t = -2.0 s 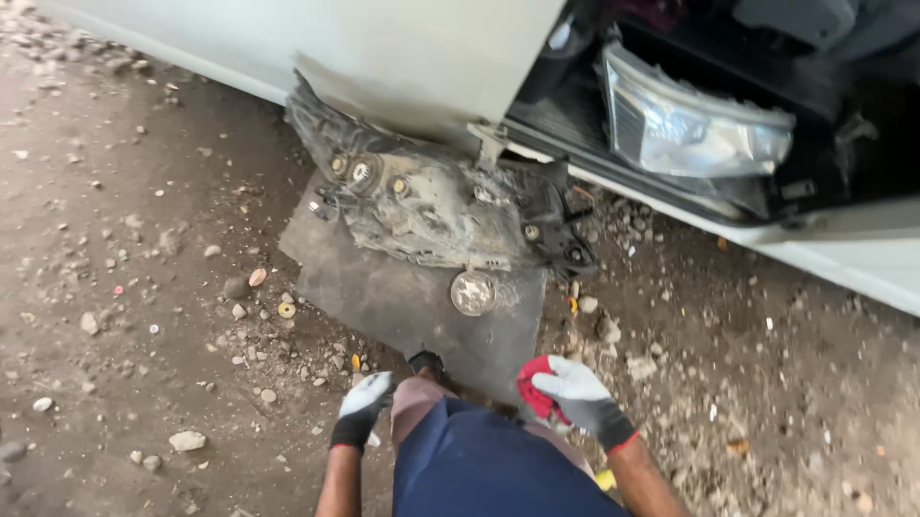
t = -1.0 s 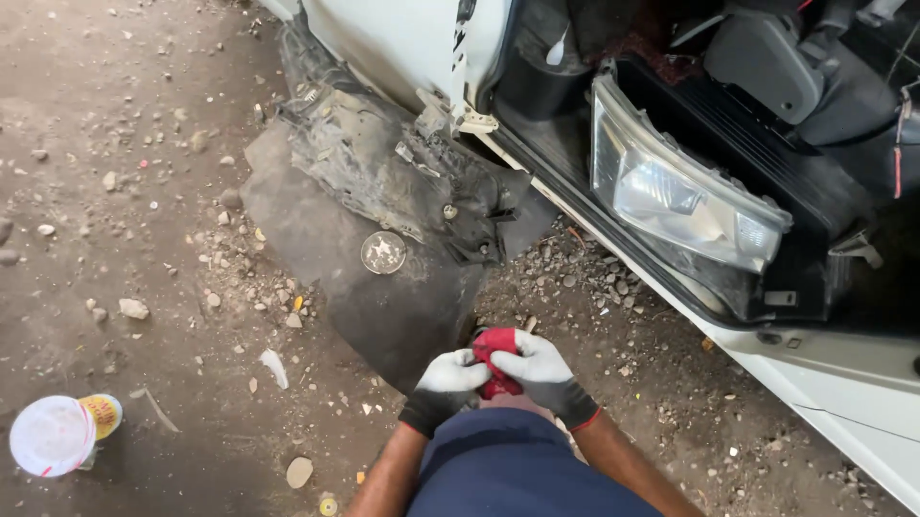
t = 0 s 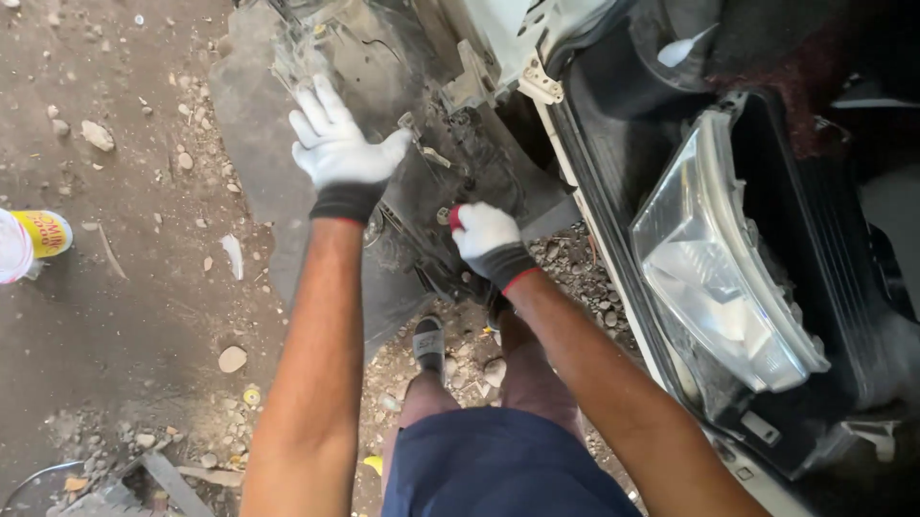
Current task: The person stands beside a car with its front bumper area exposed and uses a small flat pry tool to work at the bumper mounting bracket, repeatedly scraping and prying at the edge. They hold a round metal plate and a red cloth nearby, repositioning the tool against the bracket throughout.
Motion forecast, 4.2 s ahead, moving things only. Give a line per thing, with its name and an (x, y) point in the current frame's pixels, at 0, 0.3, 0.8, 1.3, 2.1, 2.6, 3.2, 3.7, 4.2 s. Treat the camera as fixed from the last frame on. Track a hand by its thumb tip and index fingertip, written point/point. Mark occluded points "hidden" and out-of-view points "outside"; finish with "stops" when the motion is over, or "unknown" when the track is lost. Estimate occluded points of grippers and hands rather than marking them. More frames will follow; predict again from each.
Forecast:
red cloth: (457, 218) (455, 235) (468, 214) (488, 287) (486, 241) (550, 270) (467, 233) (459, 234) (497, 251)
left hand: (404, 139)/(312, 76) (424, 130)/(327, 69) (423, 133)/(331, 72) (420, 129)/(329, 71) (419, 136)/(324, 78) (418, 141)/(324, 79) (411, 142)/(311, 81) (416, 146)/(321, 89) (419, 148)/(324, 87)
right hand: (450, 225)/(459, 218) (461, 246)/(467, 239) (462, 227)/(475, 225) (483, 297)/(498, 300) (474, 256)/(486, 254) (544, 260)/(552, 273) (471, 238)/(475, 243) (464, 247)/(471, 249) (469, 261)/(474, 270)

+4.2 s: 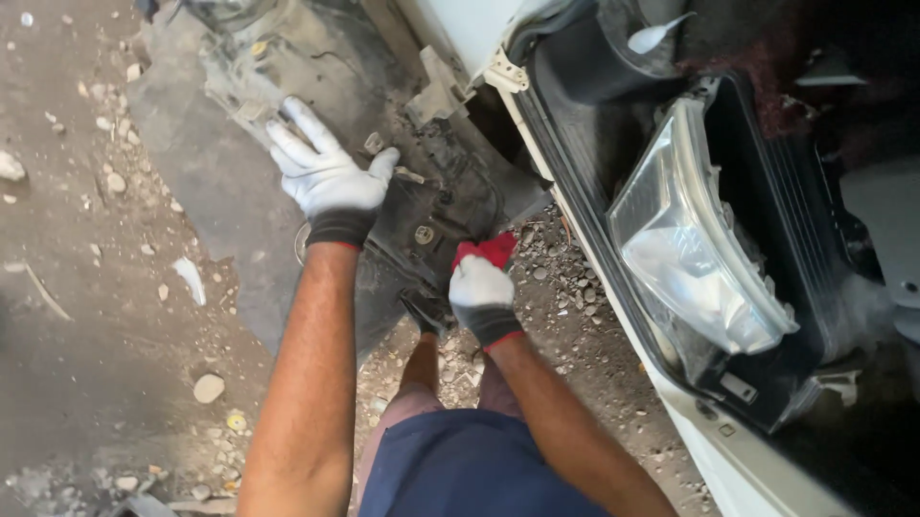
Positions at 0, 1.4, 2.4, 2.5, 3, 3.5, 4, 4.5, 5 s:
red cloth: (487, 251) (463, 286) (491, 255) (488, 287) (464, 263) (467, 236) (475, 289) (491, 280) (405, 348)
left hand: (397, 157)/(285, 102) (388, 155)/(273, 102) (381, 151)/(269, 101) (379, 153)/(269, 105) (385, 155)/(272, 103) (390, 154)/(274, 102) (397, 161)/(284, 108) (392, 162)/(278, 109) (372, 349)/(386, 331)
right hand: (459, 265)/(465, 273) (466, 274)/(468, 289) (496, 244)/(491, 237) (490, 267)/(486, 261) (461, 274)/(466, 274) (460, 261)/(463, 262) (470, 258)/(474, 259) (478, 281)/(475, 283) (382, 360)/(367, 350)

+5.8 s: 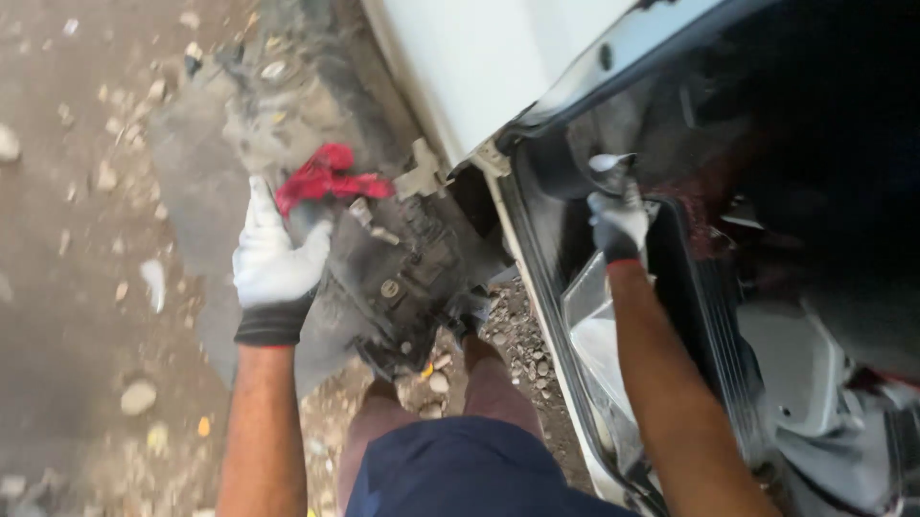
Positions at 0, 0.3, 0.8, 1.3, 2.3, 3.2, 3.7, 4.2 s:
red cloth: (328, 178) (356, 200) stops
small white squeeze bottle with thin nozzle: (604, 162) (595, 149) (600, 182) (486, 340) (452, 352) (451, 343) (458, 342) (459, 346)
left hand: (332, 222)/(246, 178) (277, 337)/(227, 332) (369, 459)/(371, 467) (393, 411)/(386, 401) (436, 444)/(430, 440) (430, 440)/(427, 435) stops
right hand: (594, 196)/(611, 175) (587, 158)/(603, 135) (587, 192)/(587, 189) (496, 335)/(495, 317) (467, 329)/(469, 324) (468, 326)/(461, 317) (473, 324)/(478, 318) (472, 327)/(467, 319)

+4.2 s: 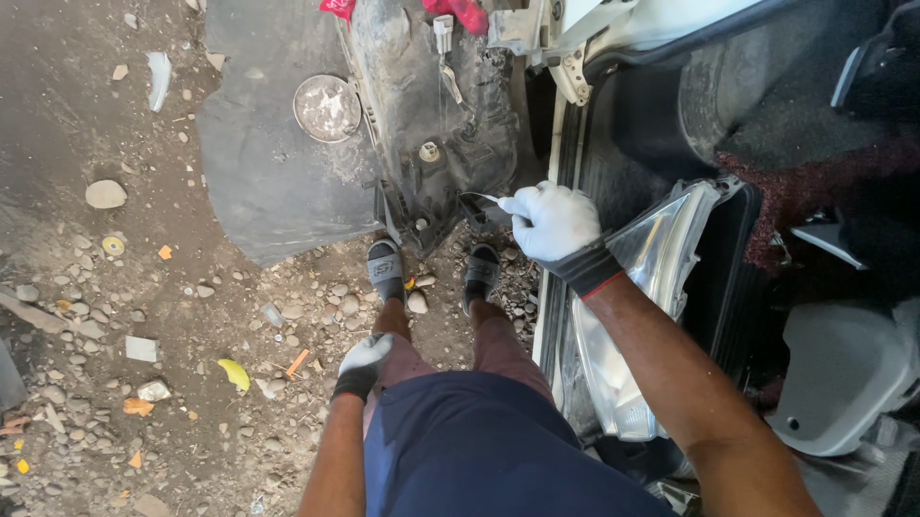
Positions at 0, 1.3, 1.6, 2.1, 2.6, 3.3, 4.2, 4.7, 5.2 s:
small white squeeze bottle with thin nozzle: (512, 207) (487, 212) (484, 208) (481, 207) (512, 240) (584, 210) (466, 105) (403, 105) (403, 105)
round metal plate with powder: (326, 109) (326, 109) (326, 109) (326, 109) (326, 109) (351, 113) (313, 164) (362, 169) (396, 206)
left hand: (391, 338)/(390, 337) (388, 337)/(384, 337) (387, 338)/(388, 338) (386, 339)/(384, 338) (342, 222)/(346, 218) (340, 131)/(340, 149) (302, 194)/(308, 205) (340, 202)/(343, 201) (370, 238)/(370, 232)
right hand: (514, 214)/(511, 207) (501, 222)/(497, 215) (498, 223)/(494, 210) (498, 218)/(491, 208) (523, 252)/(511, 240) (562, 238)/(559, 226) (465, 127)/(483, 126) (487, 136)/(500, 108) (434, 199)/(438, 144)

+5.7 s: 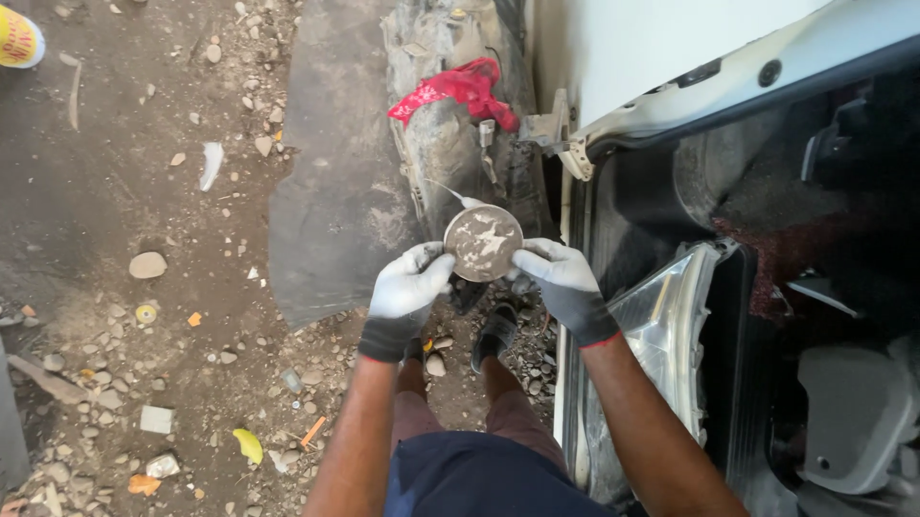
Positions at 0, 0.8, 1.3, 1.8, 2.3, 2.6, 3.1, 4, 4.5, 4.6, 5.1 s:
round metal plate with powder: (483, 243) (490, 255) (493, 291) (485, 301) (479, 283) (481, 273) (478, 264) (459, 255) (411, 332) (411, 343) (409, 349)
left hand: (449, 260)/(449, 244) (450, 266)/(450, 255) (469, 275)/(475, 267) (462, 261)/(469, 252) (455, 247)/(462, 245) (455, 241)/(461, 236) (450, 238)/(456, 232) (432, 240)/(435, 230) (393, 328)/(398, 315) (396, 341)/(401, 329) (403, 347)/(402, 333)
right hand: (519, 256)/(507, 250) (523, 272)/(526, 230) (504, 285)/(476, 258) (503, 281)/(493, 244) (502, 287)/(510, 240) (502, 281)/(510, 234) (505, 265)/(516, 249) (507, 243)/(507, 234) (492, 247)/(496, 243) (492, 242)/(495, 241) (500, 238)/(506, 235)

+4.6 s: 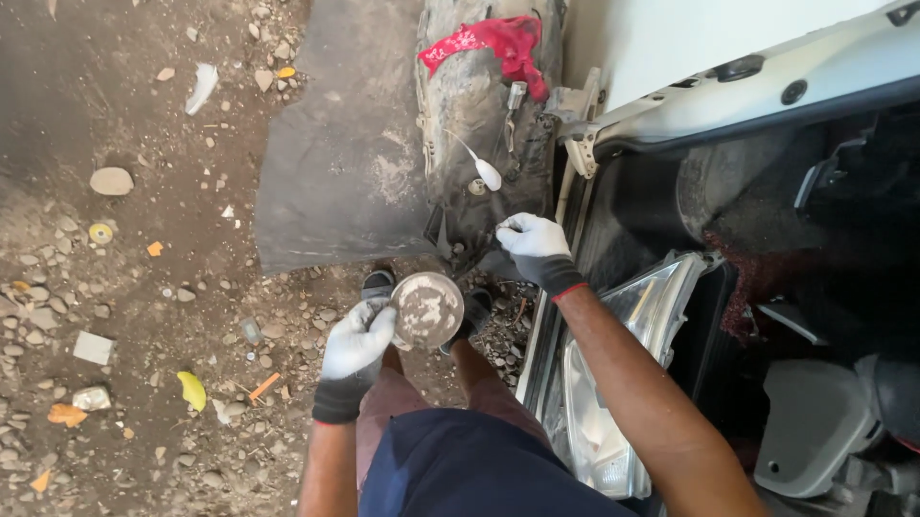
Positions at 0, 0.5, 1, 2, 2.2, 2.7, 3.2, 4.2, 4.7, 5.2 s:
round metal plate with powder: (425, 309) (431, 314) (436, 316) (444, 333) (446, 337) (445, 340) (447, 336) (442, 327) (430, 322) (429, 321)
left hand: (391, 313)/(396, 303) (398, 321)/(397, 307) (404, 320)/(405, 308) (414, 336)/(416, 323) (414, 342)/(414, 325) (413, 344)/(416, 334) (416, 341)/(416, 326) (411, 332)/(411, 318) (398, 330)/(396, 316) (396, 329)/(395, 317)
right hand: (500, 231)/(501, 232) (507, 228)/(512, 228) (508, 228)/(511, 225) (507, 226)/(508, 225) (504, 228)/(507, 225) (487, 244)/(483, 242) (493, 229)/(494, 227) (487, 230)/(488, 227) (490, 232)/(504, 226) (487, 225)/(497, 222)

